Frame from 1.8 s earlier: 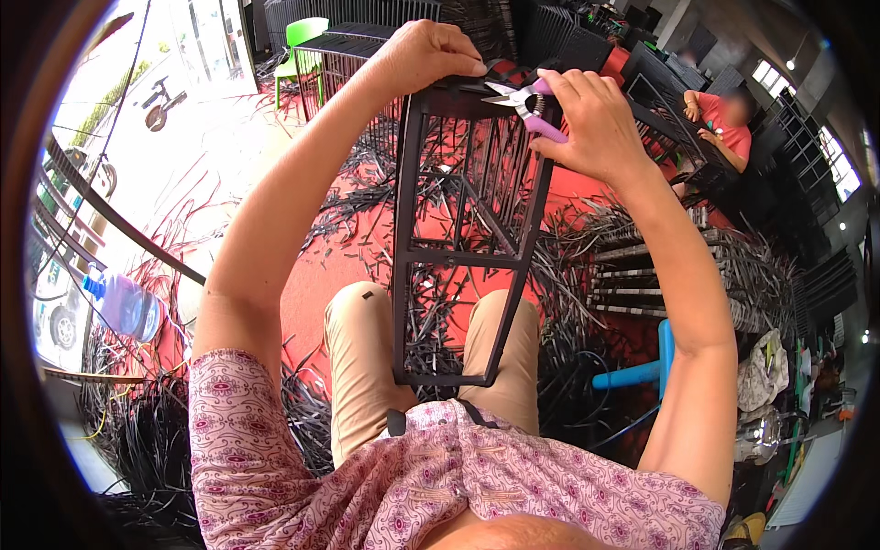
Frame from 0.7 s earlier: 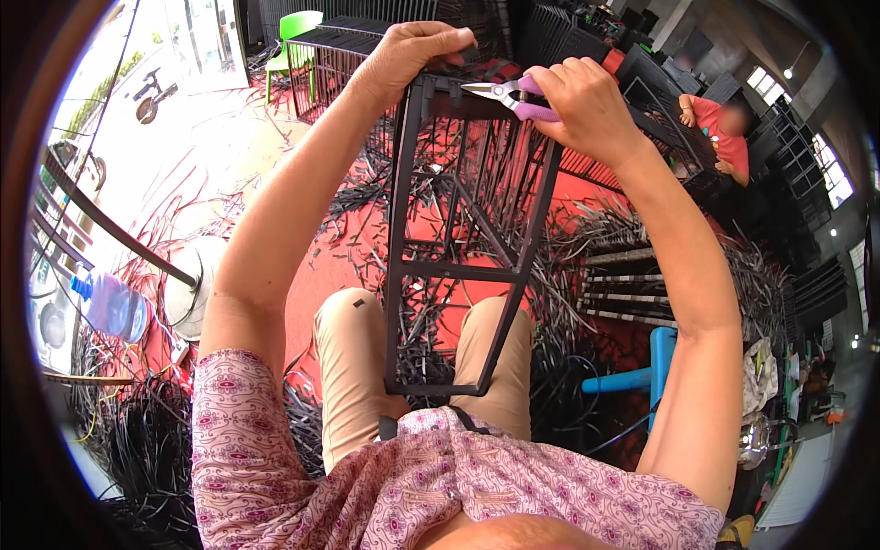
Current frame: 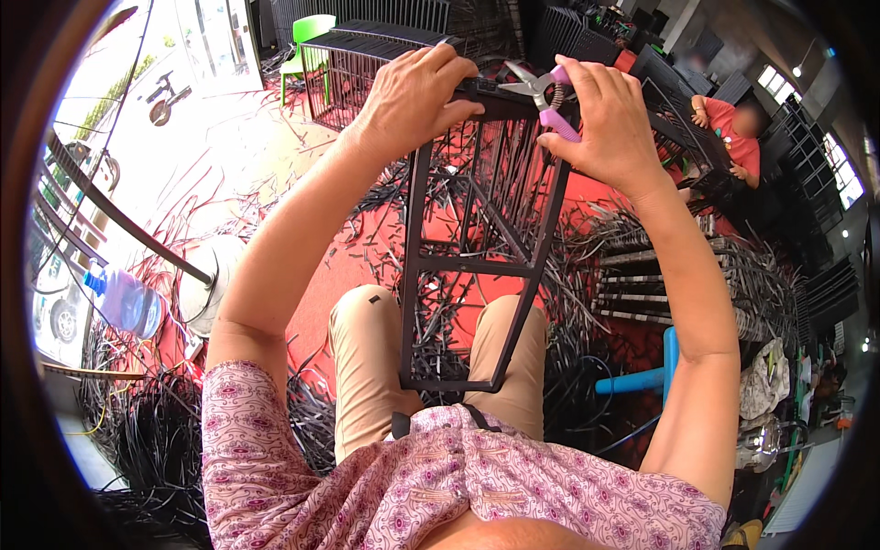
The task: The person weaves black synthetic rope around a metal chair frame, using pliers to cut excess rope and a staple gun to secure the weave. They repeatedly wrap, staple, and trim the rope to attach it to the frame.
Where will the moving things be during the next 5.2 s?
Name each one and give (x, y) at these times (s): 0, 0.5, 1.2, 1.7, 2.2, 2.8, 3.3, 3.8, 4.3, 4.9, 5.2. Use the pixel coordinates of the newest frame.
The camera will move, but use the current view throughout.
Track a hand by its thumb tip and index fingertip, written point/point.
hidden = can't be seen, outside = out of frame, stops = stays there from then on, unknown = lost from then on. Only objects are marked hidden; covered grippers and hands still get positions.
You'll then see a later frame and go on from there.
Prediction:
black metal chair frame with woven panel: (477, 234) (477, 234) (477, 234) (476, 238) (474, 234) (469, 231) (469, 231) (481, 237) (477, 237) (483, 233) (451, 221)
pink-handled cutting pliers: (549, 96) (517, 95) (512, 89) (577, 74) (490, 94) (479, 92) (528, 86) (644, 181) (649, 246) (618, 213) (663, 287)
left hand: (477, 109)/(471, 70) (472, 72)/(465, 71) (407, 28)/(405, 36) (453, 124)/(448, 60) (447, 58)/(435, 58) (445, 52)/(438, 60) (371, 33)/(378, 45) (450, 84)/(430, 63) (438, 67)/(435, 65) (525, 92)/(506, 60) (462, 62)/(430, 17)
right hand: (549, 130)/(562, 58) (529, 119)/(536, 57) (523, 104)/(534, 74) (546, 102)/(591, 32) (506, 118)/(508, 59) (504, 113)/(508, 69) (506, 108)/(537, 54) (617, 177)/(650, 140) (624, 241)/(662, 201) (582, 225)/(639, 167) (648, 284)/(700, 262)

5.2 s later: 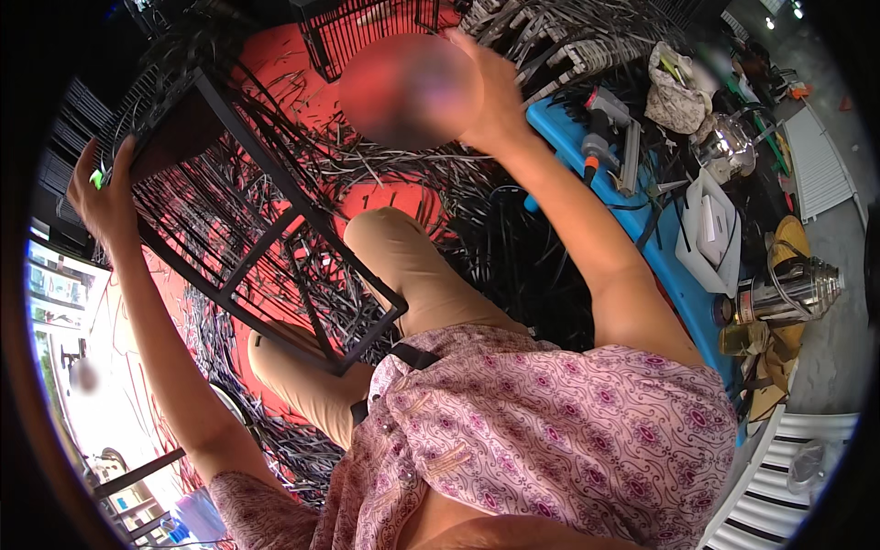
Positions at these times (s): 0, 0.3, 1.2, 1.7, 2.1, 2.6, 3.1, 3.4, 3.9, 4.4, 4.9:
black metal chair frame with woven panel: (247, 227) (281, 223) (295, 225) (335, 249) (306, 221) (306, 221) (306, 221) (306, 221) (311, 229) (260, 214) (200, 201)
pink-handled cutting pliers: (413, 95) (536, 116) (670, 166) stops
left hand: (128, 143)/(91, 149) (175, 189)/(159, 190) (260, 305)/(212, 311) (341, 332)/(283, 296) (421, 325)/(355, 268) (447, 353)/(434, 312) (393, 406)/(399, 376) (215, 213)/(222, 217) (225, 181)/(231, 191) (178, 122)/(181, 136) (127, 120)/(135, 143)
right hand: (429, 102)/(457, 34) (640, 121)/(685, 116) (341, 239)/(339, 200) (402, 271)/(382, 239) (380, 225)/(352, 193) (516, 201)/(511, 170) (484, 260)/(487, 261) (339, 91)/(342, 96) (281, 153)/(293, 171) (262, 117)/(280, 147) (307, 66)/(303, 30)

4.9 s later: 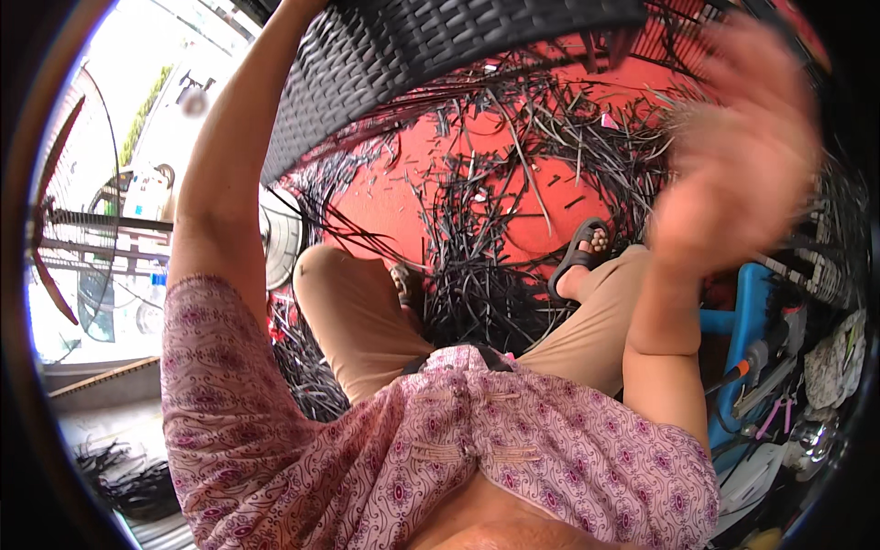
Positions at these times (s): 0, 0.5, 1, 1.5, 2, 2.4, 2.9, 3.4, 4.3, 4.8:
black metal chair frame with woven panel: (413, 69) (455, 200) (448, 160) (454, 172) (520, 211) (510, 206) (458, 190) (460, 200) (468, 228) (468, 228)
bunch of black synthetic rope strands: hidden hidden hidden hidden hidden hidden hidden hidden (475, 302) (463, 276)
left hand: outside (489, 109)/(462, 110) (383, 168)/(359, 167) (422, 222)/(428, 216) (441, 237)/(455, 228) (479, 255)/(468, 235) (421, 226)/(415, 216) (426, 235)/(421, 223) (457, 287)/(465, 294) (407, 264)/(404, 251)
right hand: (679, 98)/(691, 34) (564, 176)/(579, 158) (567, 171)/(565, 161) (564, 239)/(564, 220) (593, 216)/(592, 194) (606, 218)/(565, 187) (542, 198)/(532, 165) (510, 209)/(510, 187) (445, 327)/(443, 304) (450, 302)/(461, 291)

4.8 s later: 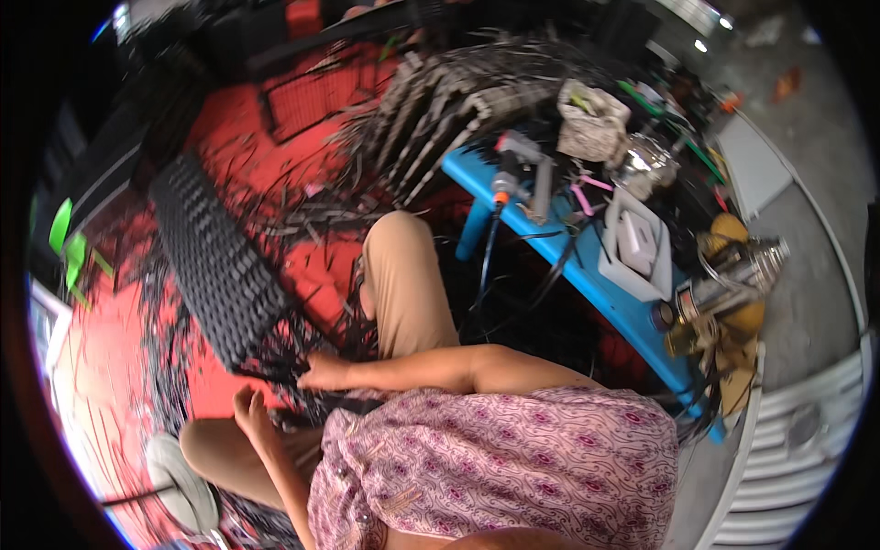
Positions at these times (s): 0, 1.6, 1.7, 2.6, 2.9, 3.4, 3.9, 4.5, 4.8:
black metal chair frame with woven panel: (227, 268) (233, 212) (227, 211) (273, 258) (251, 248) (269, 313) (275, 319) (262, 310) (262, 310)
bunch of black synthetic rope strands: (291, 360) hidden hidden (288, 311) (308, 298) (317, 375) (306, 373) (322, 376) (306, 383)
left hand: (256, 391)/(248, 386) (300, 157)/(291, 142) (296, 159)/(287, 142) (157, 249)/(161, 254) (142, 179)/(147, 196) (258, 241)/(239, 261) (243, 265)/(234, 265) (325, 377)/(314, 351) (304, 361)/(303, 355)
right hand: (301, 384)/(302, 373) (248, 147)/(242, 160) (246, 147)/(239, 159) (308, 221)/(295, 229) (328, 215)/(308, 220) (304, 368)/(309, 373) (315, 396)/(314, 393) (329, 405)/(330, 390) (332, 374)/(334, 373)

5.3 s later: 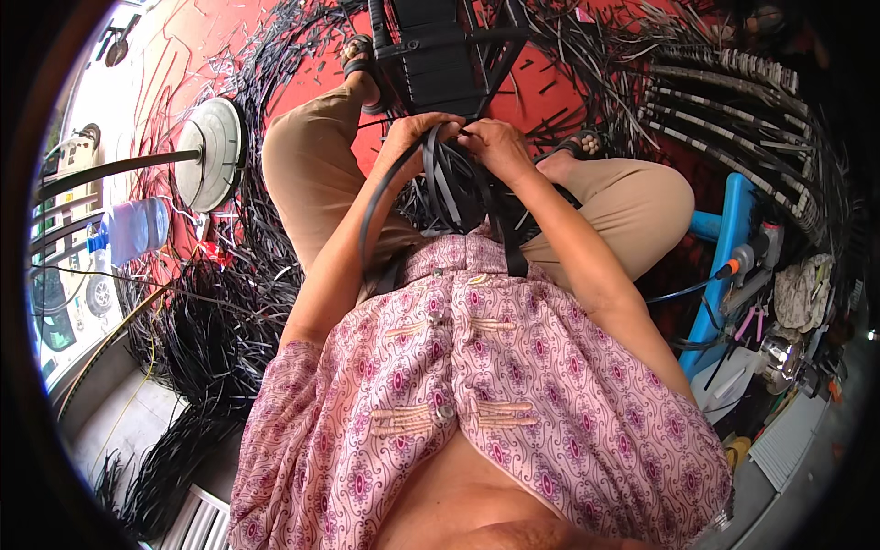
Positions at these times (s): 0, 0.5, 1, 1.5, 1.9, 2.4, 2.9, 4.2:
black metal chair frame with woven panel: (440, 55) (440, 55) (440, 55) (443, 44) (441, 50) (428, 41) (428, 32) (445, 67)
bunch of black synthetic rope strands: (437, 158) (427, 43) (418, 44) (434, 68) (416, 25) (436, 50) hidden hidden
left hand: (456, 127)/(460, 122) (440, 33)/(444, 39) (434, 28)/(426, 44) (456, 63)/(443, 75) (403, 7)/(409, 10) (454, 63)/(430, 56) (471, 78)/(455, 56) (490, 119)/(480, 97)
right hand: (466, 137)/(467, 131) (636, 99)/(619, 93) outside outside outside outside outside (536, 137)/(541, 164)

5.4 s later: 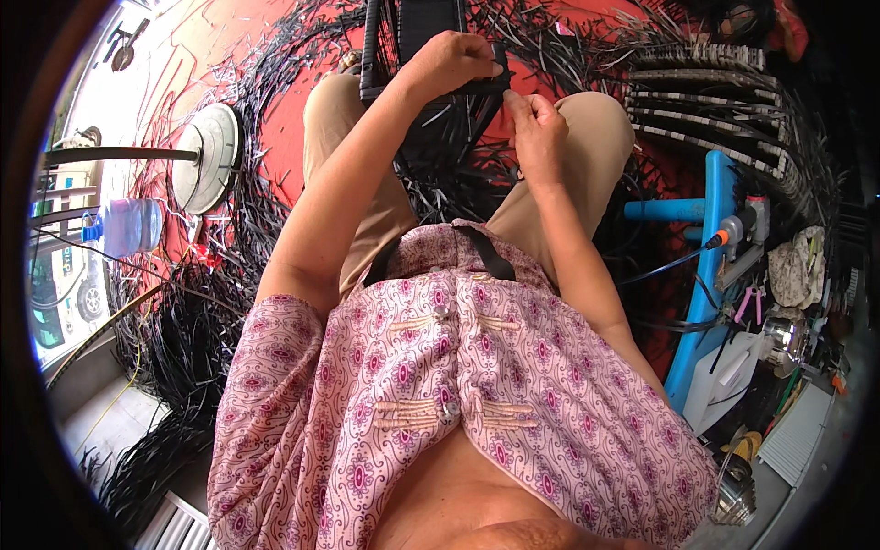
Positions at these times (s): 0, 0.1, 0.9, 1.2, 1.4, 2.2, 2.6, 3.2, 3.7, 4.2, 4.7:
black metal chair frame with woven panel: (433, 82) (433, 82) (445, 81) (443, 80) (442, 82) (422, 2) outside (458, 85) (479, 92) stops
gray pneumatic staple gun: (744, 232) (744, 232) (744, 232) (744, 232) (744, 232) (744, 232) (747, 237) (775, 272) (632, 145) (603, 129) (598, 124)
left hand: (497, 68)/(483, 66) (499, 59)/(488, 58) outside/(500, 11) (502, 31)/(492, 41) (500, 36)/(496, 33) (493, 27)/(482, 41) (491, 29)/(484, 43) (509, 38)/(502, 51) (522, 44)/(513, 57) stops
right hand: (506, 96)/(508, 113) (504, 107)/(502, 121) (487, 109)/(507, 101) (483, 106)/(509, 96) (481, 102)/(510, 90) (479, 103)/(494, 92) (740, 180)/(759, 196) (775, 254)/(781, 251) (604, 182)/(614, 180) (573, 154)/(583, 148) (566, 146)/(579, 143)

